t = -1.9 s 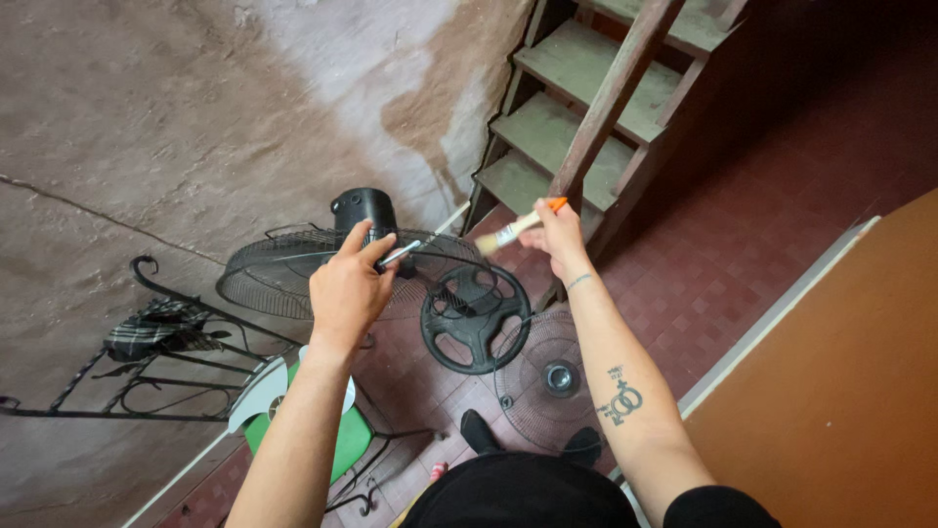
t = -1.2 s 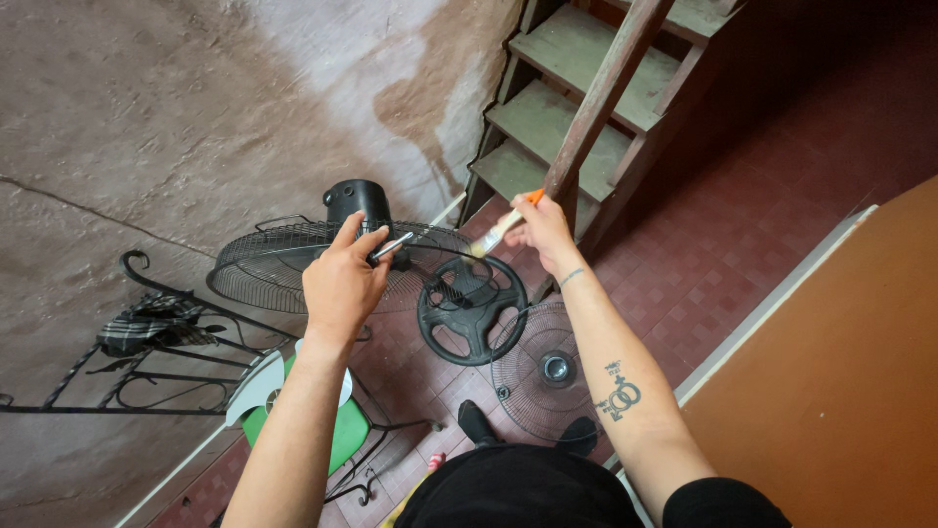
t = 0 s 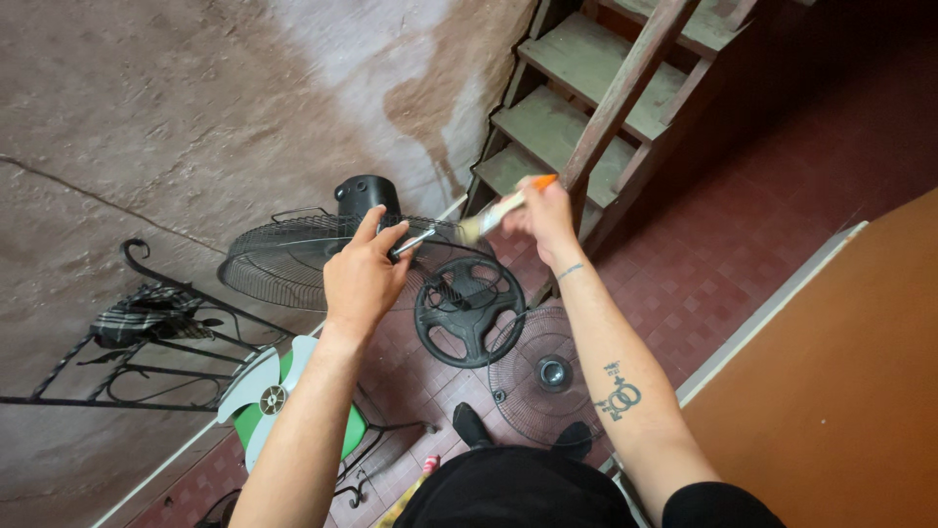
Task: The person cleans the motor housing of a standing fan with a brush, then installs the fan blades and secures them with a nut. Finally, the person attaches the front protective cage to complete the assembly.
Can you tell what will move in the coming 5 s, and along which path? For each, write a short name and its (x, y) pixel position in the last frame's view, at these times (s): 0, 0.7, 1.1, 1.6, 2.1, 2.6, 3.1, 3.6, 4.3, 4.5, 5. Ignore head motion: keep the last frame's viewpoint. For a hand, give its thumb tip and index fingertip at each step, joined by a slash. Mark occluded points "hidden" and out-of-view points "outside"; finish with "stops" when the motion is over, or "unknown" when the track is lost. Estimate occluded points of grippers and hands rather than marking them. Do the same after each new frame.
paintbrush with orange-tipped handle: (507, 205) (496, 194) (478, 175) (423, 165) (263, 174) (332, 158) (289, 173) (273, 181) (442, 160) (482, 161) (498, 162)
small black-handled screwdriver: (410, 245) (341, 250) (305, 262) (273, 278) (247, 293) (249, 291) (252, 289) (253, 291) (251, 292) (263, 290) (297, 308)
left hand: (410, 250)/(405, 225) (353, 249)/(335, 226) (320, 255)/(302, 236) (289, 265)/(268, 250) (260, 281)/(241, 268) (259, 279)/(245, 269) (264, 276)/(250, 267) (265, 277)/(252, 267) (264, 277)/(249, 268) (276, 279)/(247, 265) (304, 290)/(270, 271)
right hand: (527, 181)/(521, 186) (509, 166)/(502, 170) (495, 137)/(488, 146) (425, 126)/(427, 131) (246, 147)/(245, 144) (310, 125)/(316, 127) (261, 156)/(265, 147) (242, 168)/(249, 164) (422, 137)/(429, 137) (475, 133)/(479, 130) (504, 133)/(510, 120)

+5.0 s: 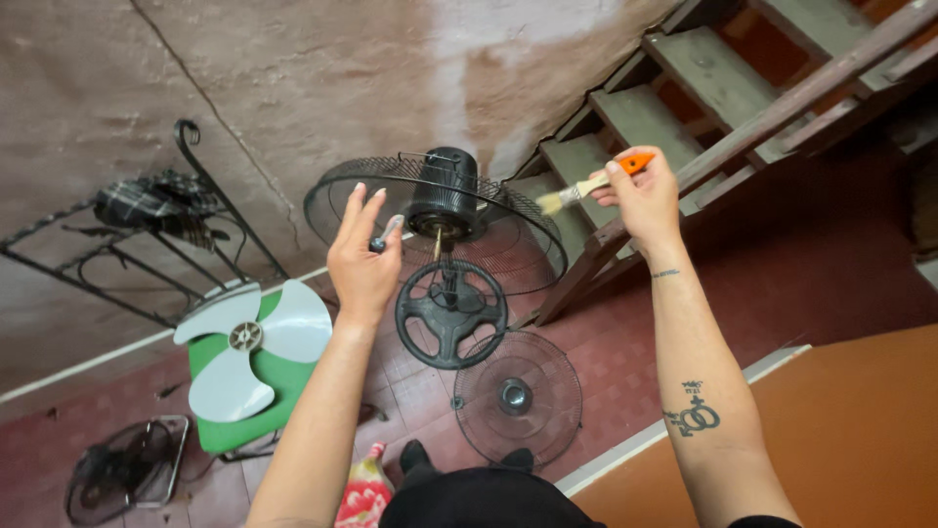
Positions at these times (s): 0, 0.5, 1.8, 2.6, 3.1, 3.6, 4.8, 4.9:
paintbrush with orange-tipped handle: (594, 183) (594, 191) (520, 256) (512, 247) (505, 257) (510, 242) (504, 265) (515, 259)
small black-handled screwdriver: (385, 236) (373, 201) (428, 281) (463, 256) stops
black standing fan with rear cage: (443, 202) (443, 202) (443, 202) (466, 197) (463, 202) (464, 203) (462, 216) (461, 215)
left hand: (398, 223)/(380, 192) (383, 193)/(374, 159) (434, 266)/(430, 247) (468, 241)/(465, 236) stops
right hand: (612, 162)/(619, 154) (615, 179)/(625, 172) (517, 278)/(518, 272) (508, 262)/(509, 253) (503, 266)/(501, 258) (507, 254)/(505, 246) (504, 274)/(504, 268) (512, 268)/(514, 263)

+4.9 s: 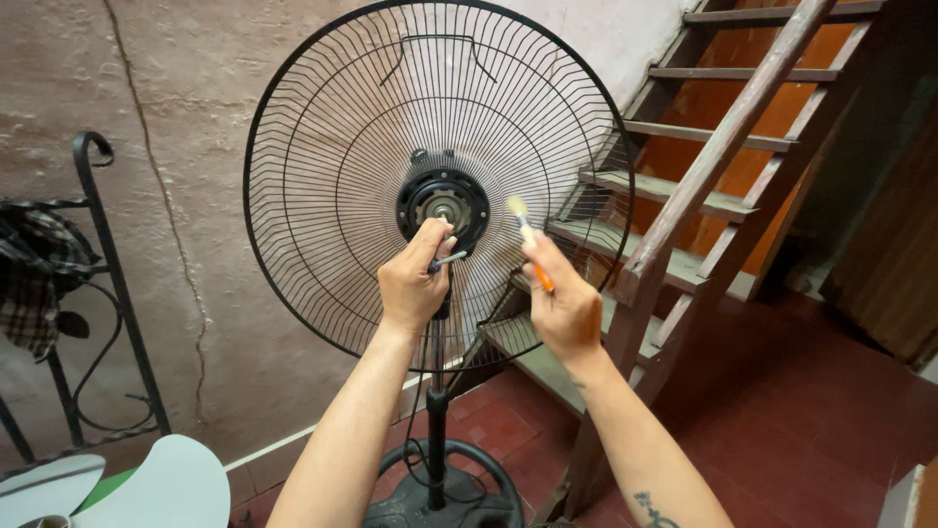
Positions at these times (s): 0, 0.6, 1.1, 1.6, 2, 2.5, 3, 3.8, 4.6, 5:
paintbrush with orange-tipped handle: (531, 242) (519, 230) (515, 241) (506, 260) (506, 268) (518, 264) (516, 265) (421, 299) (399, 142) (431, 222)
small black-handled screwdriver: (446, 261) (446, 259) (448, 258) (449, 257) (451, 257) (448, 257) (418, 269) (303, 362) (281, 341) (260, 321)
black standing fan with rear cage: (441, 205) (444, 205) (443, 207) (447, 207) (447, 207) (448, 207) (448, 212) (442, 217) (428, 229) (433, 284)
left hand: (451, 239)/(444, 220) (451, 238)/(446, 222) (451, 238)/(446, 222) (454, 238)/(449, 223) (457, 239)/(452, 226) (456, 239)/(449, 224) (426, 249)/(411, 218) (321, 345)/(298, 328) (303, 321)/(285, 309) (278, 299)/(270, 284)
right hand: (527, 267)/(531, 244) (518, 253)/(520, 226) (517, 256)/(520, 233) (508, 271)/(510, 251) (509, 279)/(510, 261) (517, 281)/(518, 256) (522, 282)/(519, 257) (424, 324)/(418, 298) (396, 176)/(395, 148) (431, 254)/(426, 228)

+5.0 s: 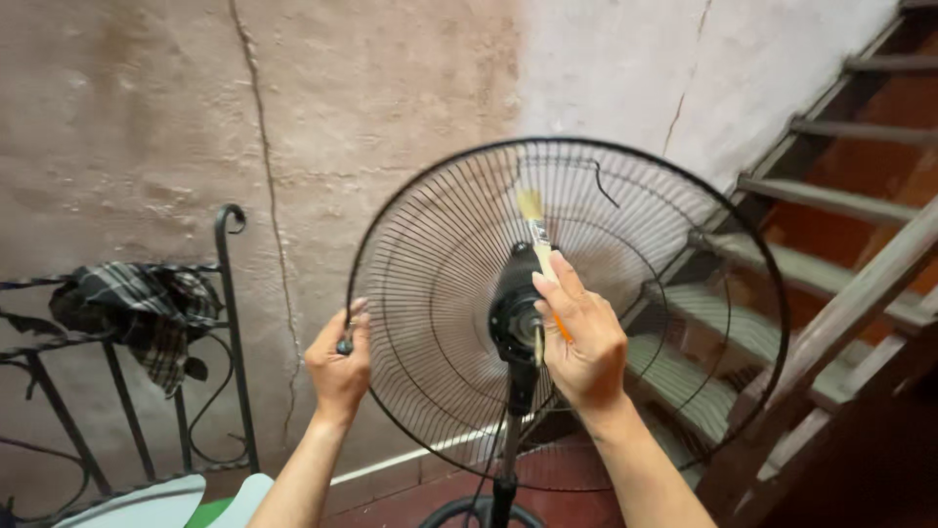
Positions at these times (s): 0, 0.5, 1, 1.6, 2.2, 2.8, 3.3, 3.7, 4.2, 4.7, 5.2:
paintbrush with orange-tipped handle: (545, 261) (545, 242) (409, 309) (400, 353) (406, 339) (439, 290) (431, 328) (426, 349) (435, 325) (465, 261) (467, 263)
small black-handled screwdriver: (346, 337) (329, 318) (350, 349) (351, 357) (343, 360) (342, 360) (341, 356) (343, 358) stops
black standing fan with rear cage: (525, 315) (517, 273) (525, 262) (534, 262) (527, 262) (534, 266) (531, 271) (531, 267) (531, 268) (533, 265) (535, 260)
left hand: (364, 316)/(357, 299) (343, 293)/(335, 279) (370, 330)/(350, 297) (371, 350)/(360, 309) (368, 352)/(352, 313) (367, 353)/(352, 315) (364, 349)/(347, 310) (367, 349)/(351, 312) stops
right hand: (539, 295)/(540, 269) (546, 284)/(558, 250) (415, 341)/(411, 314) (408, 373)/(397, 349) (414, 367)/(405, 335) (445, 310)/(436, 279) (433, 357)/(436, 335) (434, 360)/(438, 340) (440, 348)/(442, 318) (461, 292)/(471, 262) (463, 293)/(471, 264)

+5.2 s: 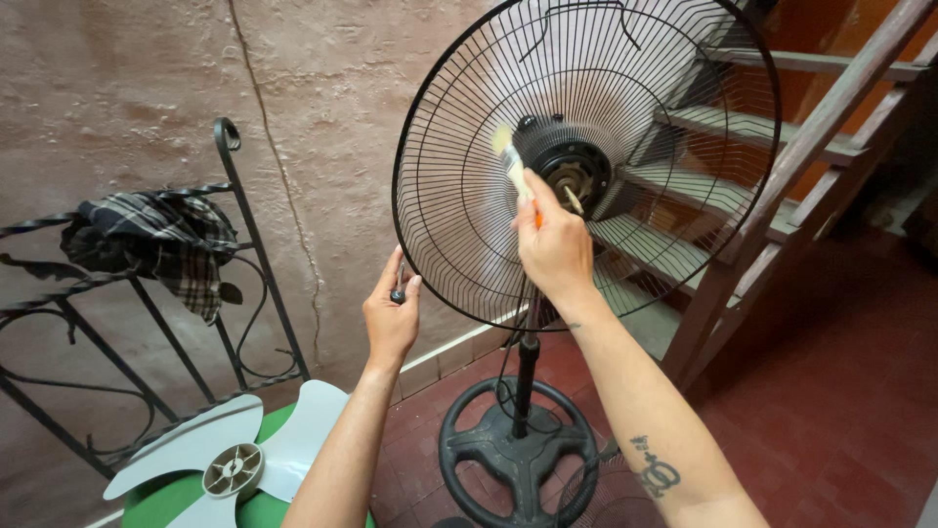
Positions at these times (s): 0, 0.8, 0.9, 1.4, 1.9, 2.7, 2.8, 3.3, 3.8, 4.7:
paintbrush with orange-tipped handle: (519, 176) (485, 220) (517, 180) (596, 150) (689, 16) outside outside (705, 2) outside (655, 19)
small black-handled screwdriver: (399, 289) (398, 287) (396, 287) (434, 258) (515, 55) outside (493, 1) outside outside outside
black standing fan with rear cage: (563, 172) (562, 175) (545, 179) (545, 179) (545, 179) (536, 162) stops
left hand: (418, 280)/(396, 245) (416, 280)/(394, 246) (412, 273)/(392, 244) (446, 233)/(433, 209) (535, 38)/outside outside outside/(532, 8) outside outside outside
right hand: (520, 204)/(521, 176) (501, 238)/(493, 217) (530, 210)/(528, 182) (609, 175)/(607, 155) (723, 38)/(710, 4) outside outside outside outside outside/(646, 25)

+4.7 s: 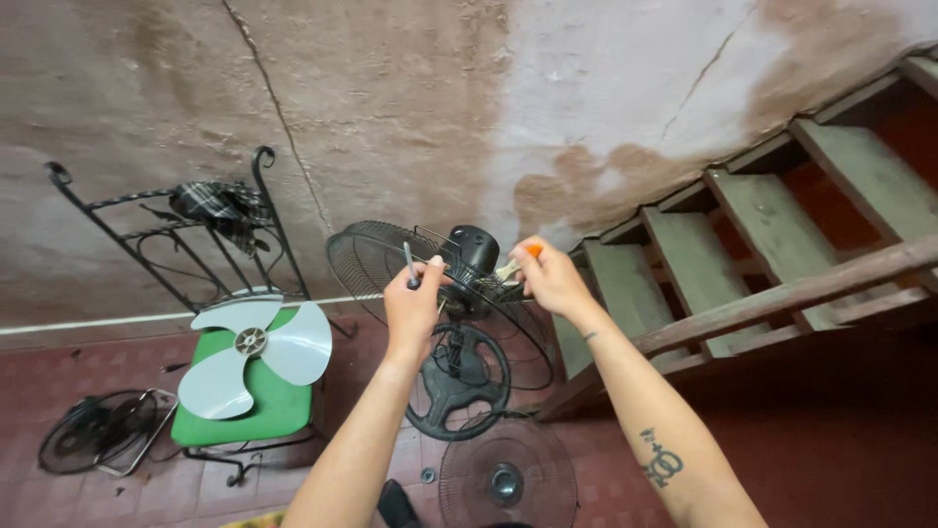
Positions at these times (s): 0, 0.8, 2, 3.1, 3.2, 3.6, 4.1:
paintbrush with orange-tipped handle: (516, 264) (527, 231) (518, 249) (501, 259) (501, 251) (508, 219) (456, 336)
small black-handled screwdriver: (410, 268) (405, 264) (383, 261) (385, 268) (385, 268) (379, 270) (360, 315)
black standing fan with rear cage: (467, 274) (474, 264) (466, 271) (454, 281) (455, 281) (453, 283) (446, 274)
left hand: (436, 259)/(443, 274) (429, 250)/(437, 267) (420, 255)/(409, 241) (417, 261)/(355, 233) (418, 265)/(364, 234) (413, 265)/(373, 233) (388, 308)/(379, 295)
right hand: (520, 253)/(515, 260) (555, 199)/(540, 214) (532, 219)/(524, 239) (499, 243)/(497, 259) (498, 230)/(497, 248) (532, 183)/(518, 202) (460, 349)/(468, 341)

